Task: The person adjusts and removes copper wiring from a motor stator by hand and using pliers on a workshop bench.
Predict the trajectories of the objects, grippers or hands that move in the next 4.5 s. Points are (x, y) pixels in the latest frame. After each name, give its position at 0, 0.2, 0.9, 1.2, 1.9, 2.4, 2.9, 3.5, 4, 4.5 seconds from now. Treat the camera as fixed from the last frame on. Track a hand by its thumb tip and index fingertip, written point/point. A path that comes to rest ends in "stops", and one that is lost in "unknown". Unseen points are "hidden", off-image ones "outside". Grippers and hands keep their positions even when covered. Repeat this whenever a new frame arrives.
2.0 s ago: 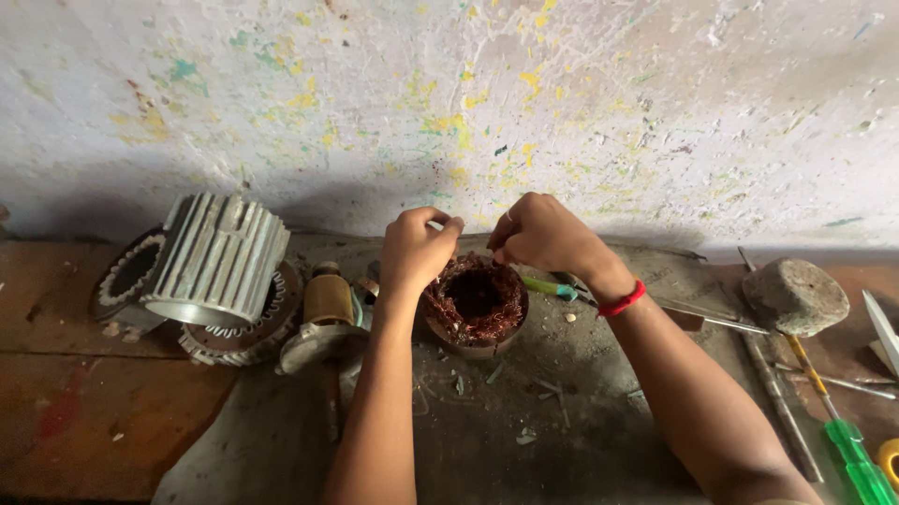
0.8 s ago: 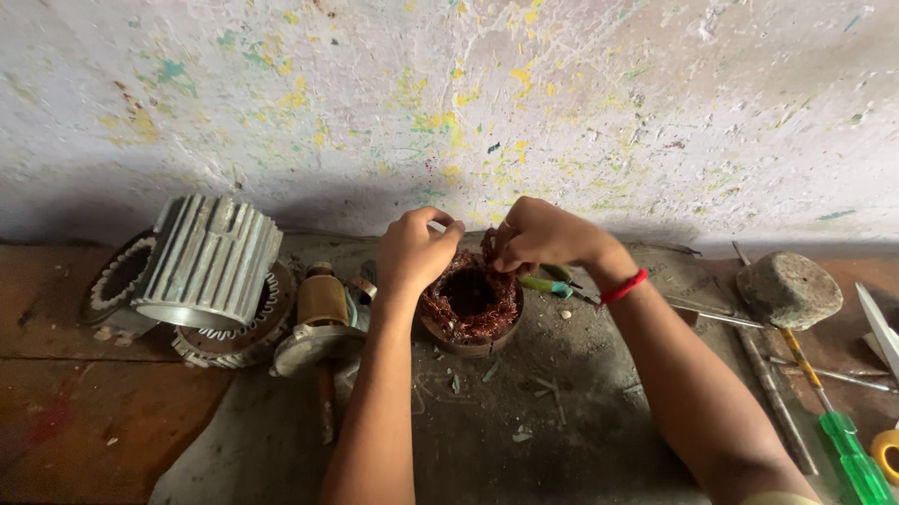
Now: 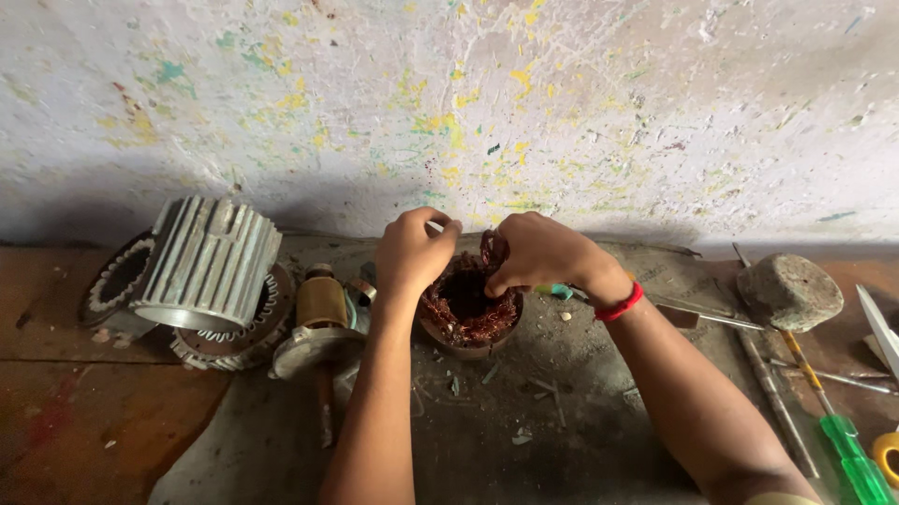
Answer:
green-handled pliers: (559, 290) (559, 290) (559, 290) (559, 290) (559, 290) (559, 290) (559, 290) (550, 267) (534, 202) (462, 207)
motor stator with copper windings: (471, 303) (472, 297) (491, 292) (488, 295) (479, 293) stops
left hand: (456, 227)/(450, 229) (451, 215)/(446, 215) (486, 259)/(476, 213) (481, 258)/(472, 226) (450, 236)/(446, 220) (437, 233)/(450, 219) (439, 241)/(460, 227) (456, 236)/(459, 230) (459, 231)/(455, 229) (451, 220)/(459, 205)
right hand: (494, 291)/(513, 283) (499, 275)/(503, 269) (510, 265)/(500, 240) (502, 261)/(485, 236) (463, 239)/(469, 217) (462, 235)/(473, 217) (545, 223)/(533, 210) (509, 231)/(541, 237) (557, 171)/(539, 166) (509, 201)/(509, 102)

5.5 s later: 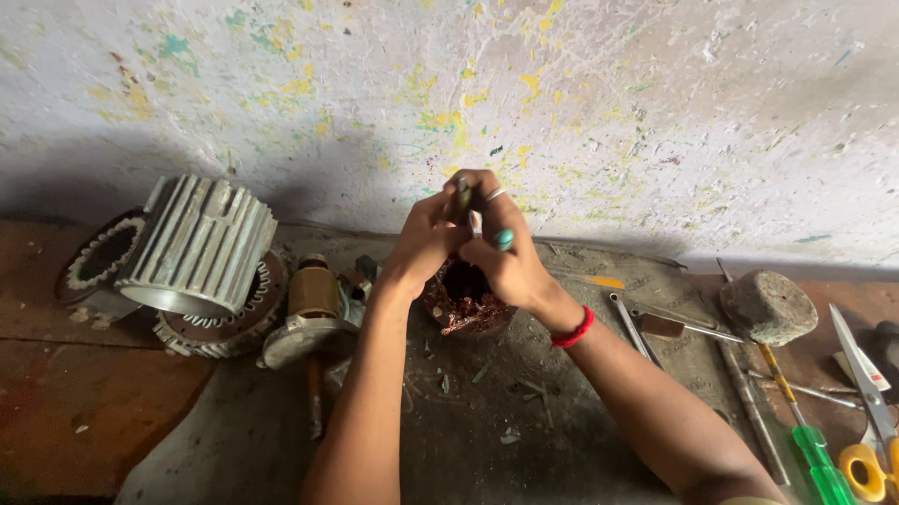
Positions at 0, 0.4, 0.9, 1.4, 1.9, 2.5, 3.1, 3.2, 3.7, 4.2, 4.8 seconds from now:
green-handled pliers: (475, 222) (517, 221) (531, 221) (467, 220) (463, 186) (479, 180) (488, 185) (489, 186) (486, 210) (486, 195) (486, 196)
left hand: (468, 234)/(471, 222) (456, 234)/(475, 218) (458, 224)/(461, 211) (442, 217)/(453, 225) (458, 209)/(457, 195) (478, 236)/(479, 202) (498, 233)/(487, 195) (496, 232)/(484, 197) (492, 240)/(484, 207) (496, 241)/(489, 212) (487, 243)/(477, 203)
right hand: (473, 252)/(452, 187) (526, 218)/(537, 176) (552, 199)/(569, 173) (473, 242)/(473, 129) (438, 206)/(445, 158) (460, 196)/(462, 153) (468, 189)/(462, 163) (479, 193)/(470, 172) (485, 197)/(460, 140) (484, 195)/(468, 177) (476, 194)/(456, 153)

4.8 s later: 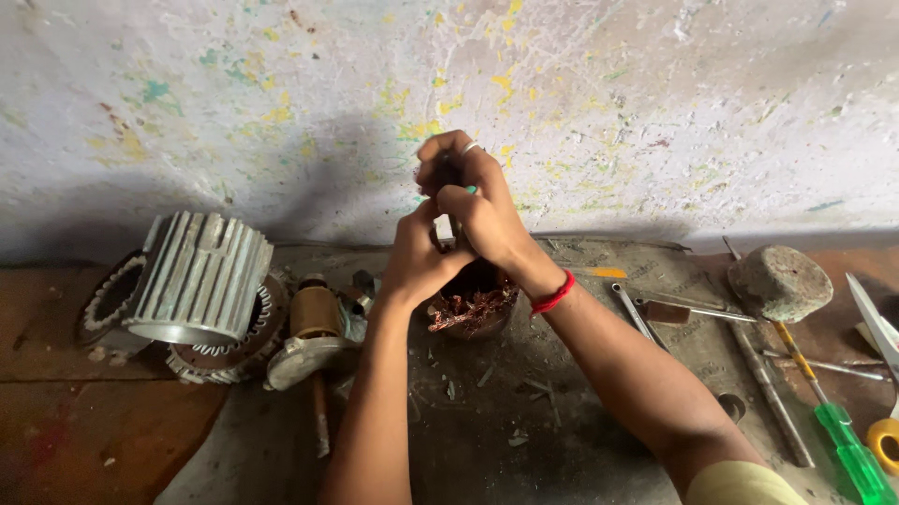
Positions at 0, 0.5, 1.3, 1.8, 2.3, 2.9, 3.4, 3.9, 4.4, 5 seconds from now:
green-handled pliers: (457, 203) (459, 228) (463, 198) (459, 235) (456, 231) (460, 231) (474, 229) (483, 178) (433, 205) (454, 210)
left hand: (474, 247)/(461, 209) (443, 205)/(450, 186) (446, 211)/(451, 207) (443, 210)/(438, 188) (444, 208)/(437, 186) (455, 217)/(448, 188) (465, 222)/(458, 190) (475, 229)/(473, 207) (470, 224)/(453, 204) (477, 223)/(455, 221)
right hand: (452, 202)/(428, 165) (450, 212)/(405, 163) (445, 194)/(433, 156) (451, 202)/(425, 163) (449, 203)/(422, 162) (451, 178)/(447, 197) (479, 160)/(481, 163) (462, 176)/(463, 130) (420, 232)/(408, 156) (435, 210)/(437, 193)

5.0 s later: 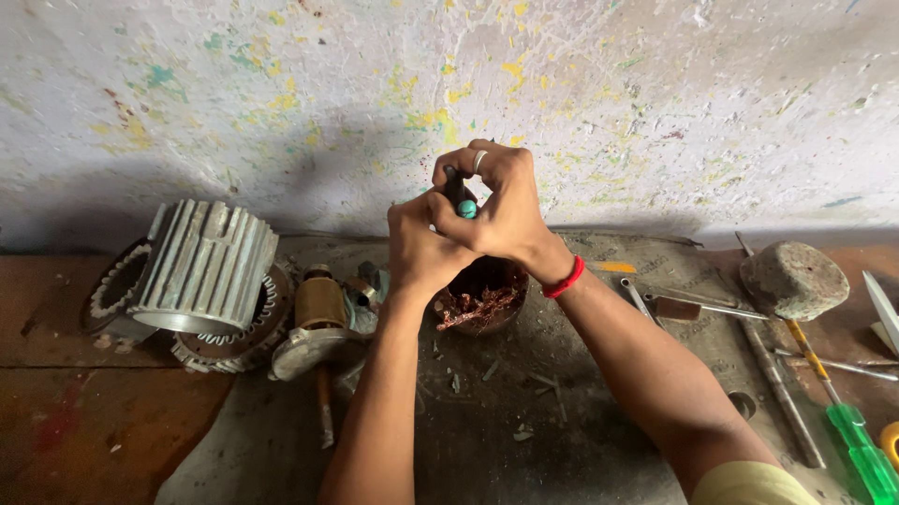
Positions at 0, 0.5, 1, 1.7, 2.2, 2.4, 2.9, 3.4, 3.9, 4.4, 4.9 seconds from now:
green-handled pliers: (461, 201) (448, 206) (453, 211) (461, 206) (428, 216) (419, 217) (424, 216) (417, 218) (498, 187) (561, 271) (552, 280)
motor stator with copper windings: (480, 295) (477, 298) (462, 306) (465, 301) (474, 283) stops
left hand: (484, 214)/(462, 212) (483, 221)/(466, 178) (478, 224)/(468, 203) (483, 225)/(466, 202) (456, 217)/(445, 201) (441, 218)/(437, 201) (443, 224)/(441, 185) (430, 198)/(404, 138) (422, 209)/(396, 130) (438, 213)/(434, 197) (440, 215)/(438, 196)
right hand: (442, 201)/(444, 183) (413, 224)/(420, 179) (408, 220)/(429, 167) (415, 198)/(434, 209) (455, 165)/(453, 142) (446, 180)/(444, 157) (489, 221)/(465, 196) (445, 265)/(416, 191) (511, 219)/(492, 165) (549, 276)/(562, 271) (476, 245)/(461, 215)

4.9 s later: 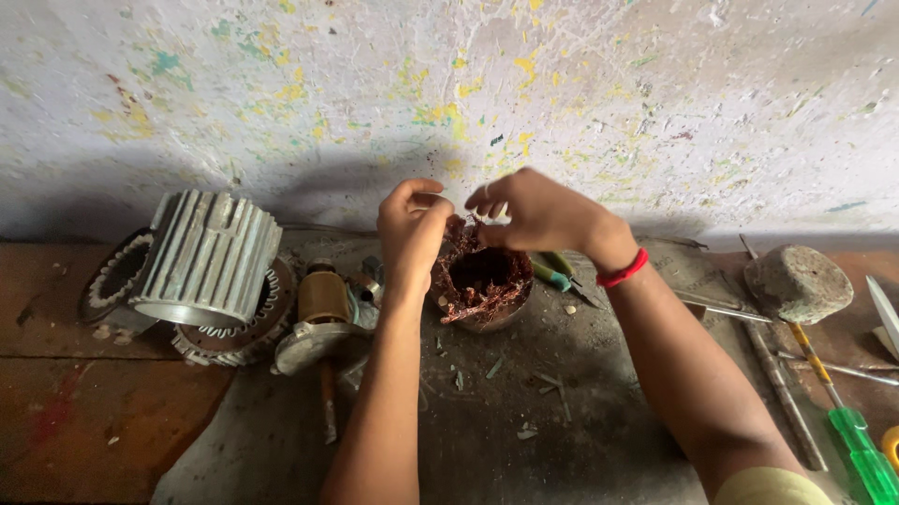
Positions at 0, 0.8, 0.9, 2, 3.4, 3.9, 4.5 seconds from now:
left hand: (447, 206)/(444, 187) (444, 208)/(444, 196) (446, 209)/(445, 197) (445, 207)/(450, 204) (434, 208)/(441, 207) stops
right hand: (483, 237)/(467, 207) (481, 251)/(462, 207) (481, 246)/(464, 209) (484, 220)/(475, 212) (472, 218)/(465, 213) stops

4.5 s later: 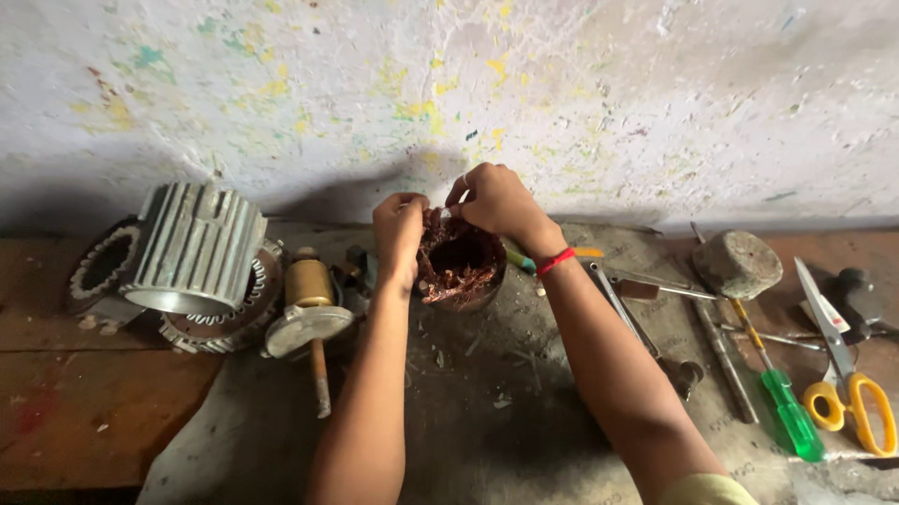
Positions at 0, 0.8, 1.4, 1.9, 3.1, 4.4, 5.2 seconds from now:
right hand: (456, 210)/(450, 200) (460, 206)/(448, 203) (460, 212)/(454, 203) (463, 210)/(453, 202) (473, 199)/(459, 195) (458, 216)/(454, 203) (468, 249)/(442, 204)

